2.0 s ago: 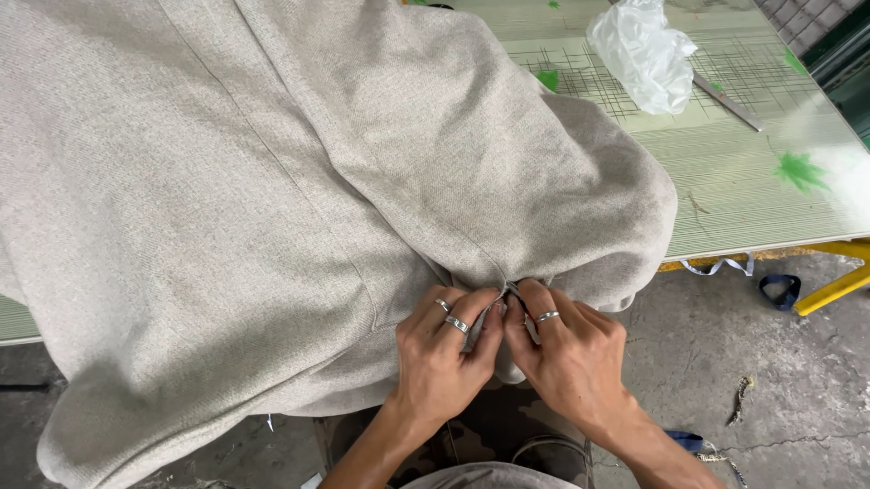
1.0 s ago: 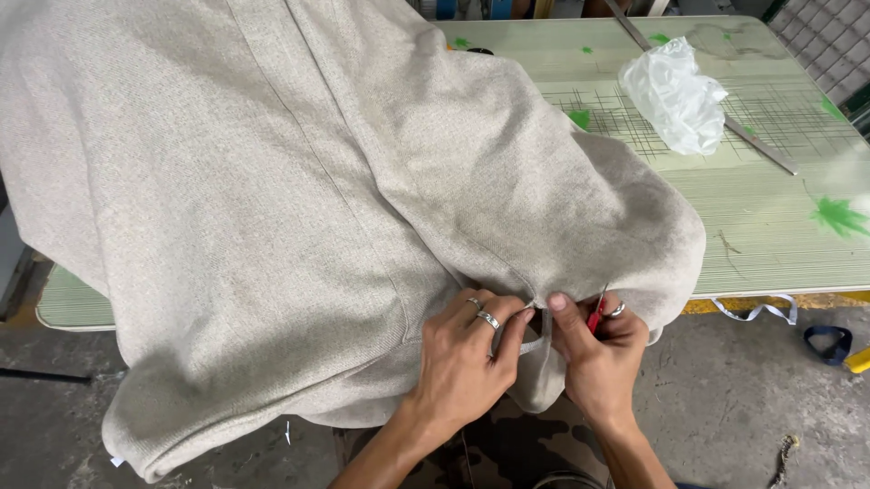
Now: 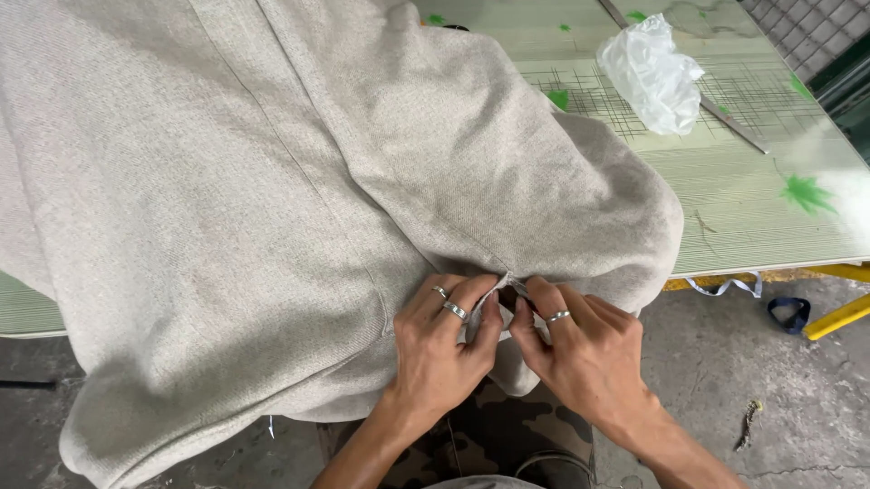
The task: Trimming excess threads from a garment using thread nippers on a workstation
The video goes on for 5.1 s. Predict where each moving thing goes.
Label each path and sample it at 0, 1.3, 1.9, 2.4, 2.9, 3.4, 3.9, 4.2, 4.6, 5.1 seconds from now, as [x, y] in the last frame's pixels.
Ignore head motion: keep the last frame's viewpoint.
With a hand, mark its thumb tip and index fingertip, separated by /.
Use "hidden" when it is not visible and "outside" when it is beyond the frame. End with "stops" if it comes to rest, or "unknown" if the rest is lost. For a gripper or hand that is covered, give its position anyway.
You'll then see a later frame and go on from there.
light grey fabric garment: [299, 211] [302, 212] [301, 210] [305, 210] [295, 209] [303, 211] [304, 211] [305, 211] [306, 211] [316, 202]
red thread nippers: [523, 291] [520, 289] [579, 298] [590, 298] [511, 286] [507, 283] [510, 283] [509, 282] [535, 301] [590, 269]
left hand: [494, 293]/[496, 281] [490, 298]/[496, 284] [499, 284]/[500, 277] [492, 286]/[493, 279] [480, 286]/[485, 271] [478, 286]/[485, 272] [481, 289]/[486, 275] [479, 291]/[486, 277] [481, 293]/[484, 277] [462, 288]/[448, 302]
right hand: [522, 299]/[529, 289] [517, 290]/[526, 287] [537, 290]/[580, 335] [554, 288]/[595, 324] [508, 292]/[517, 283] [508, 289]/[517, 286] [505, 287]/[516, 282] [503, 286]/[517, 282] [518, 294]/[530, 283] [595, 266]/[581, 245]

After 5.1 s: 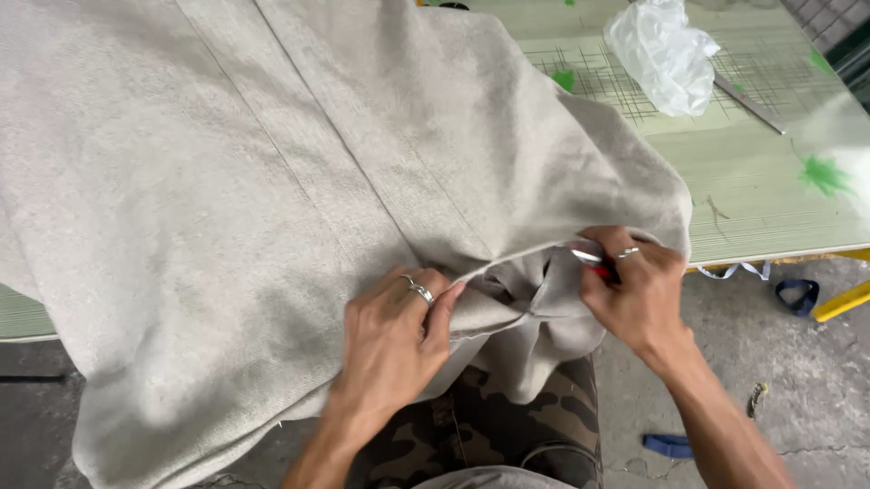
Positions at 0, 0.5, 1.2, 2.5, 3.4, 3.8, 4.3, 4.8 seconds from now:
light grey fabric garment: [306, 201] [296, 209] [294, 212] [289, 212] [292, 214] [293, 217] [296, 218] [301, 215]
red thread nippers: [594, 265] [504, 297] [483, 276] [558, 302] [497, 287] [486, 274] [492, 284] [489, 284]
left hand: [460, 290]/[446, 305] [464, 272]/[466, 261] [460, 271]/[464, 265] [457, 268]/[449, 263] [461, 278]/[469, 269] [464, 276]/[468, 269] [458, 276]/[464, 270] [456, 273]/[462, 267]
right hand: [600, 262]/[586, 240] [490, 300]/[499, 274] [488, 284]/[490, 275] [521, 289]/[544, 256] [492, 296]/[497, 282] [487, 279]/[497, 275] [489, 289]/[501, 283] [495, 292]/[505, 293]

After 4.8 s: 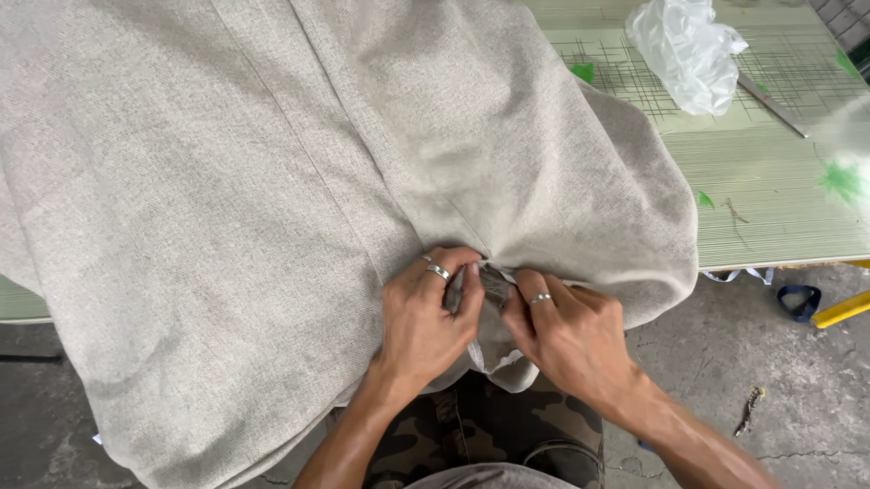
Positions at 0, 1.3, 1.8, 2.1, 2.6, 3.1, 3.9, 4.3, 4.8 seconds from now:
light grey fabric garment: [315, 201] [310, 202] [309, 200] [308, 200] [310, 205] [306, 202] [308, 198] [286, 208] [309, 209]
red thread nippers: [507, 278] [508, 273] [507, 273] [498, 262] [593, 279] [501, 289] [510, 282] [549, 270] [552, 267]
left hand: [475, 266]/[482, 260] [476, 261]/[484, 255] [476, 262]/[484, 255] [478, 264]/[487, 260] [477, 288]/[477, 287] [464, 269]/[469, 254] [453, 304]/[430, 311] [302, 302]/[268, 324] outside
right hand: [513, 288]/[522, 289] [502, 270]/[507, 262] [501, 271]/[507, 260] [500, 269]/[504, 260] [575, 267]/[567, 253] [493, 293]/[500, 280] [493, 281]/[503, 265] [533, 269]/[535, 262] [536, 270]/[535, 267]

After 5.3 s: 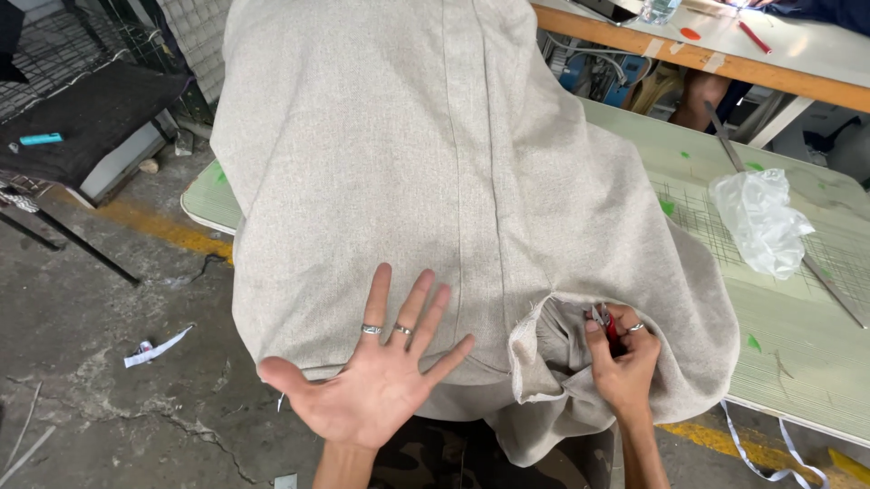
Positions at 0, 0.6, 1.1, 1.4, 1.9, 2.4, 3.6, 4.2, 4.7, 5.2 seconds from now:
light grey fabric garment: [442, 224] [431, 224] [435, 212] [444, 211] [445, 207] [446, 210] [446, 187] [439, 208] [444, 212] [446, 214]
red thread nippers: [605, 323] [615, 329] [596, 319] [566, 327] [559, 308] [552, 307] [624, 344] [588, 308] [550, 309] [556, 307]
left hand: [272, 371]/[383, 267] [465, 363]/[469, 343] [530, 294]/[534, 290] [532, 289]/[537, 280] [533, 286]/[539, 279] [530, 283]/[537, 276] [550, 323]/[536, 325] [533, 284]/[537, 282] stops
right hand: [592, 322]/[593, 322] [600, 326]/[597, 328] [587, 314]/[591, 307] [555, 323]/[569, 311] [549, 303]/[557, 294] [545, 306]/[553, 297] [592, 325]/[606, 360] [566, 304]/[573, 296] [543, 305]/[550, 307] [547, 304]/[556, 304]

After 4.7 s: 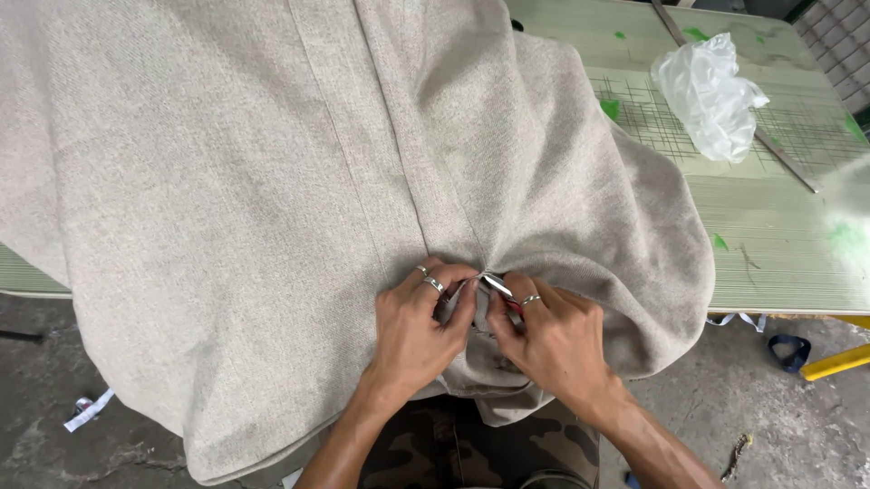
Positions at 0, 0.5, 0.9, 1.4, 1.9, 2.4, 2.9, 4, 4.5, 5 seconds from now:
red thread nippers: [504, 295] [509, 292] [504, 286] [544, 299] [584, 350] [643, 371] [628, 313] [512, 306] stops
left hand: [476, 278]/[480, 276] [474, 278]/[480, 275] [475, 281]/[481, 278] [500, 292]/[485, 310] [492, 303]/[483, 286] [475, 294]/[477, 286] [480, 294]/[482, 288] [483, 293]/[484, 288] [478, 292]/[480, 287] [476, 291]/[478, 284]
right hand: [494, 292]/[504, 291] [499, 291]/[510, 288] [500, 288]/[509, 290] [545, 297]/[540, 261] [541, 351]/[560, 308] [602, 346]/[632, 344] [596, 304]/[619, 283] [500, 307]/[510, 295] stops

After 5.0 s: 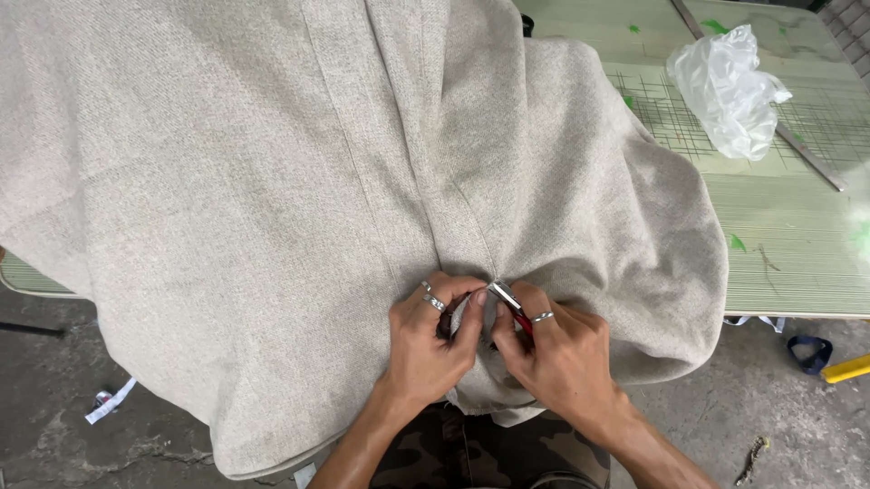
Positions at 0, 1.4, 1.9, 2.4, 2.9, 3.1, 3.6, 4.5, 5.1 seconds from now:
light grey fabric garment: [353, 211] [357, 213] [345, 205] [343, 220] [337, 223] [344, 231] [341, 224] [337, 210] [346, 216]
red thread nippers: [513, 307] [527, 346] [628, 356] [563, 401] [505, 322] [501, 316] [505, 317] [597, 343] [643, 397]
left hand: [481, 294]/[483, 287] [478, 289]/[477, 281] [442, 313]/[446, 314] [463, 300]/[470, 288] [455, 295]/[460, 285] [455, 293]/[459, 284] [453, 294]/[456, 286] [473, 303]/[475, 305] [522, 321]/[503, 307]
right hand: [503, 307]/[510, 294] [517, 352]/[528, 326] [616, 339]/[603, 308] [539, 406]/[528, 367] [489, 312]/[498, 292] [488, 305]/[496, 287] [488, 311]/[501, 295] [598, 339]/[593, 308] [615, 411]/[618, 366]

